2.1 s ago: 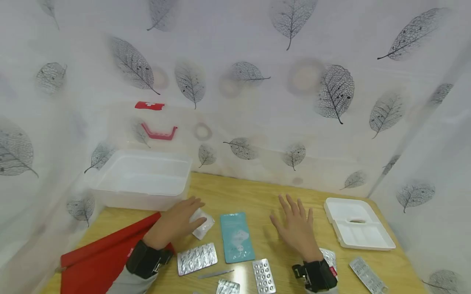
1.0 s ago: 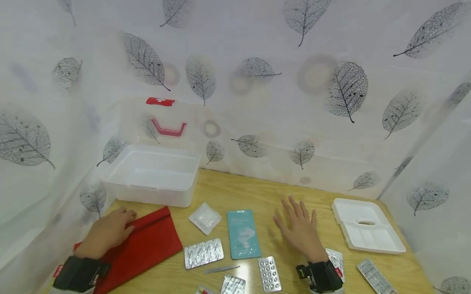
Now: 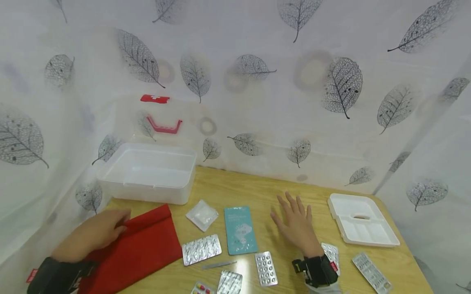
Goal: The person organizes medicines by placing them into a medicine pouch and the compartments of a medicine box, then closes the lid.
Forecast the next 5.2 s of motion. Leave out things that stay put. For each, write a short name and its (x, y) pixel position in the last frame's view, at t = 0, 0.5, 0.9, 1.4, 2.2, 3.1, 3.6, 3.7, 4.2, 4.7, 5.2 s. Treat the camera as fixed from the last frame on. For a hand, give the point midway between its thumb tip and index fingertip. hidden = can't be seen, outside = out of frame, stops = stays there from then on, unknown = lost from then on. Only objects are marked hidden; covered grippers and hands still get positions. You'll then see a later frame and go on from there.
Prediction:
red medicine pouch: (136, 249) (133, 249) hidden (183, 225) (210, 234) (195, 229) (190, 225) (189, 225) (193, 224) (201, 225) (198, 224)
silver blister pack of round tablets: (266, 269) (266, 269) (266, 269) (266, 269) (266, 269) (259, 268) (256, 267) (257, 268) (263, 270) (266, 271) (264, 266)
left hand: (125, 228) (131, 227) (153, 211) (171, 197) (205, 206) (203, 204) (200, 203) stops
right hand: (275, 206) (276, 204) (277, 204) (274, 205) (230, 234) (223, 262) (244, 267) (249, 267) (261, 267) (260, 268) (256, 262)

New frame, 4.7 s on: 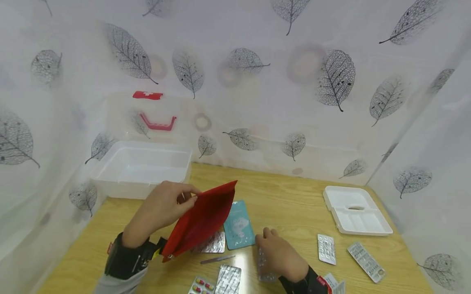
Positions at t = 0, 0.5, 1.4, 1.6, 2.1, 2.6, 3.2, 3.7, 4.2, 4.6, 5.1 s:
red medicine pouch: (200, 219) (199, 218) (200, 220) (201, 221) (200, 220) (199, 217) (192, 214) (193, 216) stops
silver blister pack of round tablets: (264, 265) (262, 259) (216, 221) (205, 231) (201, 224) (198, 222) (192, 218) (192, 220) (193, 221) (193, 221) (191, 225)
silver blister pack of red-orange capsules: (228, 281) (228, 281) (228, 281) (228, 281) (228, 281) (228, 281) (223, 285) (223, 287) (219, 286) (213, 250) (203, 231)
left hand: (197, 198) (194, 197) (198, 199) (199, 200) (198, 199) (195, 197) (185, 193) (186, 194) (187, 195) (190, 196) (193, 198)
right hand: (259, 262) (254, 255) (219, 225) (214, 228) (213, 230) (215, 262) (218, 292) (218, 291) (219, 286) (218, 249) (206, 231)

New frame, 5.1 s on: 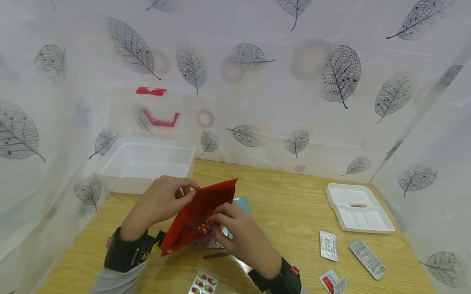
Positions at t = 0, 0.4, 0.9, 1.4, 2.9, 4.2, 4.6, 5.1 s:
silver blister pack of red-orange capsules: (206, 227) (200, 231) (199, 227) (202, 222) (199, 221) (192, 217) (193, 220) (194, 224)
blister pack of red-yellow capsules: (203, 285) (203, 285) (203, 285) (203, 285) (202, 285) (196, 228) (191, 222) (188, 221)
left hand: (196, 194) (199, 197) (198, 195) (197, 192) (191, 189) (187, 187) (189, 189) (184, 188)
right hand: (209, 227) (203, 233) (204, 237) (203, 276) (201, 286) (205, 224) (199, 226) (218, 216)

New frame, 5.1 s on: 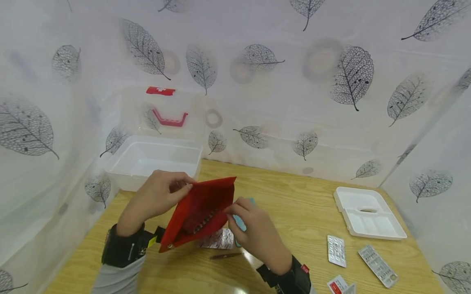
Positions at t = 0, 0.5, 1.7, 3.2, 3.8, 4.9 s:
red medicine pouch: (200, 211) (191, 208) (191, 207) (192, 208) (196, 212) (194, 205)
blister pack of red-yellow capsules: (196, 220) (187, 218) (186, 216) (187, 218) hidden hidden
teal flat packet: (241, 222) (241, 222) (244, 221) (236, 201) (203, 221) (200, 211)
left hand: (192, 188) (181, 183) (180, 183) (183, 185) (192, 189) (182, 181)
right hand: (226, 217) (250, 213) (245, 223) (251, 204) (217, 215) (238, 212)

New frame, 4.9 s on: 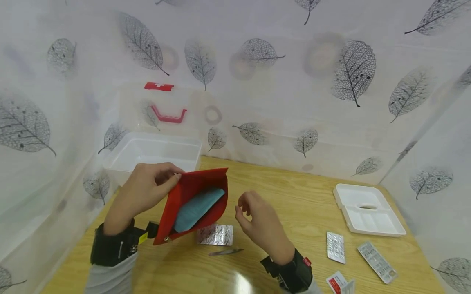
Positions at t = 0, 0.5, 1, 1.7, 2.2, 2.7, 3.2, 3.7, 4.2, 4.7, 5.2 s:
metal tweezers: (226, 252) (226, 252) (220, 258) (220, 251) (214, 222) (200, 218) hidden hidden hidden hidden hidden
left hand: (181, 178) (173, 172) (176, 172) (176, 174) (181, 174) (186, 177) (186, 177) (181, 175) (175, 172) stops
right hand: (237, 210) (228, 243) (226, 258) (219, 254) (214, 227) (205, 217) (208, 212) (228, 215) (218, 227) (217, 237) (220, 232)

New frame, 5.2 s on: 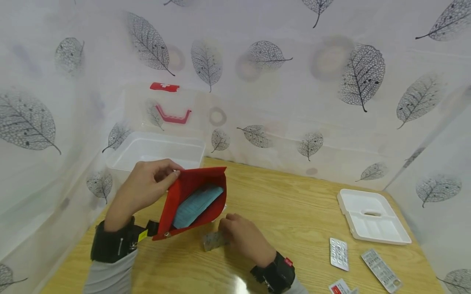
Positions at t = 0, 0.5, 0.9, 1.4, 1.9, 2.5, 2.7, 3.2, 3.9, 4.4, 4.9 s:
red medicine pouch: (193, 200) (194, 201) (200, 204) (200, 208) (199, 207) (191, 202) (188, 200) (187, 201) stops
teal flat packet: (197, 206) (198, 207) (204, 210) (202, 215) (203, 220) (199, 212) stops
large silver blister pack of capsules: (216, 240) (225, 233) (228, 212) (202, 219) (200, 210) (189, 206) stops
small white square packet: (224, 208) (224, 208) (224, 208) (224, 208) (224, 208) (224, 208) (224, 208) (216, 219) (215, 225) (218, 225) (235, 219)
left hand: (180, 174) (184, 176) (192, 180) (195, 182) (193, 181) (178, 175) (174, 173) (175, 173) (177, 175) stops
right hand: (223, 235) (230, 229) (232, 212) (209, 217) (218, 210) (235, 200) (226, 208) (212, 219) (219, 223) (229, 227) (244, 218)

